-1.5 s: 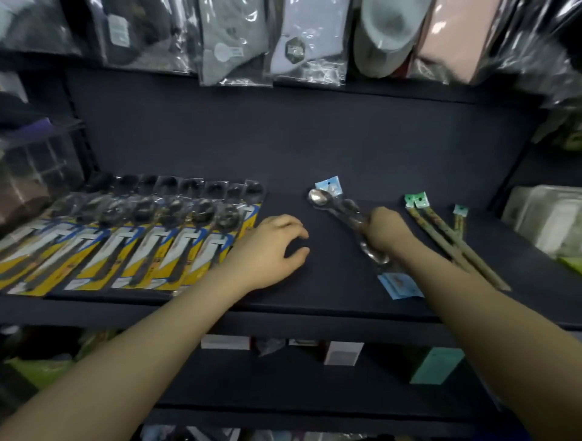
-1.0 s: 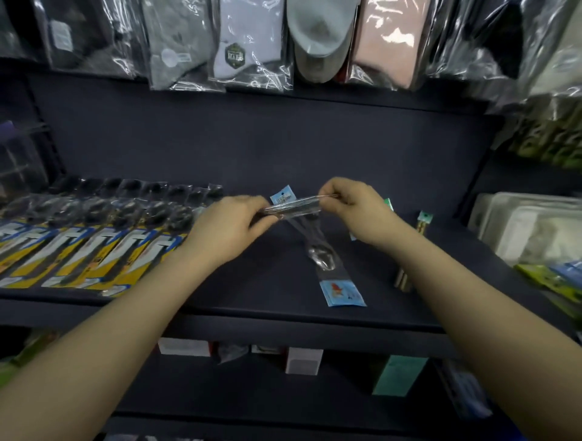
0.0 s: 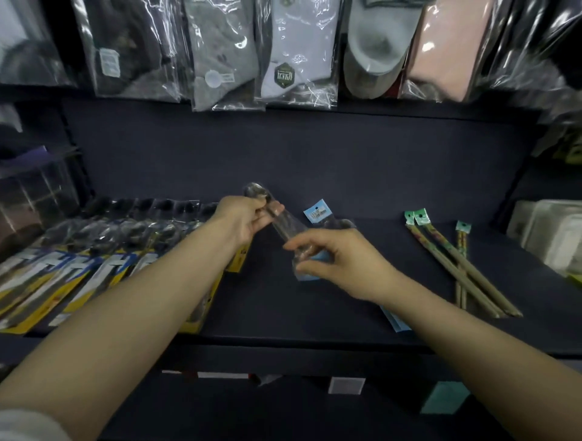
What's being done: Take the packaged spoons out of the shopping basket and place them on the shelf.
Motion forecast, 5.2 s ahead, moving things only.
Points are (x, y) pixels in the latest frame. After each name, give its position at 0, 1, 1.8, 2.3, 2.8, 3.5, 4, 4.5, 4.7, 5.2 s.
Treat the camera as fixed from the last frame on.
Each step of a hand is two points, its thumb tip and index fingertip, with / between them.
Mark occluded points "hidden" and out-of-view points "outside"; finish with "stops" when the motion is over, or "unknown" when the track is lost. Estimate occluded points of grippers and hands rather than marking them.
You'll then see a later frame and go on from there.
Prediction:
packaged spoon with blue label: (286, 227) (275, 234) (287, 237) stops
packaged spoon with blue label: (329, 225) (329, 225) (330, 227) (348, 234) (345, 260) (293, 282) (285, 287) (286, 287) (279, 276) (282, 278)
packaged spoon with blue label: (389, 311) (389, 311) (389, 311) (389, 311) (389, 311) (389, 311) (389, 311) (389, 311) (389, 311) (368, 279)
left hand: (265, 201)/(271, 201) (280, 258)/(291, 244) (317, 236)/(321, 212) (353, 251)/(365, 265) (358, 305)/(365, 300) (290, 313)/(298, 317) (255, 299)/(276, 307) (272, 344)/(272, 313) (267, 338)/(275, 310) (278, 327)/(292, 315)
right hand: (294, 266)/(281, 246) (285, 244)/(286, 244) (349, 231)/(352, 243) (372, 206)/(368, 224) (344, 220)/(345, 228) (287, 265)/(291, 274) (308, 243)/(325, 260) (296, 250)/(305, 250) (296, 235)/(293, 230) (330, 237)/(338, 229)

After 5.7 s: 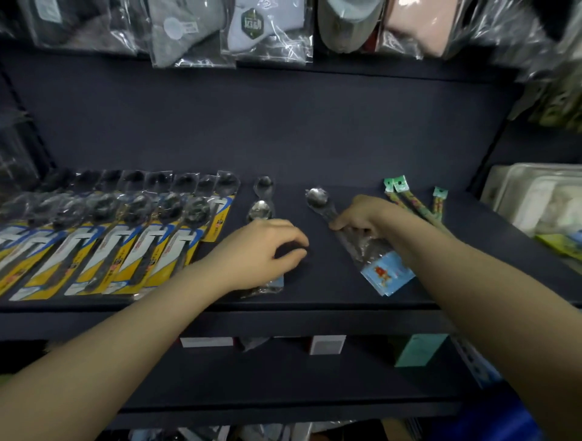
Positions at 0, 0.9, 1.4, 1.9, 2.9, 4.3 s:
packaged spoon with blue label: (366, 240) (399, 223) (394, 215) (329, 193) (290, 204) (287, 201)
packaged spoon with blue label: (340, 231) (332, 224) (373, 249) (373, 249) (355, 226) (310, 230)
left hand: (307, 250)/(310, 247) (341, 223)/(345, 229) (401, 253)/(392, 216) (329, 213)/(333, 205) (297, 237)/(299, 226) (313, 251)/(313, 248)
right hand: (331, 229)/(344, 227) (376, 198)/(381, 207) (366, 198)/(374, 200) (314, 189)/(311, 190) (319, 196)/(325, 196) (308, 237)/(299, 234)

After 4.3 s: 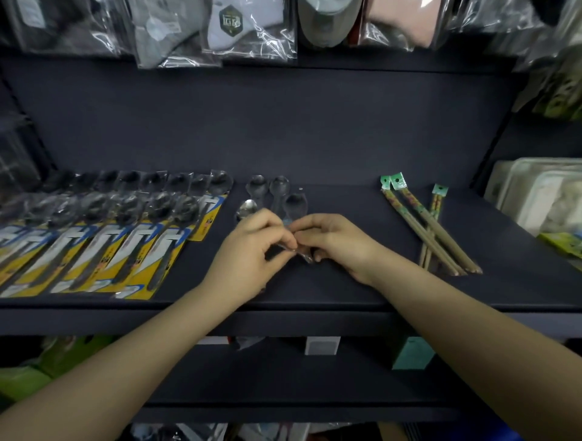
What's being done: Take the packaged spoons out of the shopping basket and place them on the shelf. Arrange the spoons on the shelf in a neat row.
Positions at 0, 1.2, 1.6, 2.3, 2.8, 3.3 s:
packaged spoon with blue label: (299, 229) (282, 250) stops
chopstick pack with green tag: (416, 226) (416, 226) (416, 226) (405, 228) (436, 236) (470, 230)
chopstick pack with green tag: (431, 227) (431, 227) (431, 227) (430, 233) (475, 240) (479, 234)
left hand: (295, 250)/(295, 247) (279, 263)/(291, 228) (403, 241)/(398, 222) (399, 238)/(393, 224) (432, 251)/(430, 225) (471, 248)/(466, 225)
right hand: (292, 236)/(284, 232) (314, 195)/(329, 199) (423, 221)/(438, 224) (410, 218)/(408, 222) (453, 236)/(456, 243) (494, 252)/(489, 251)

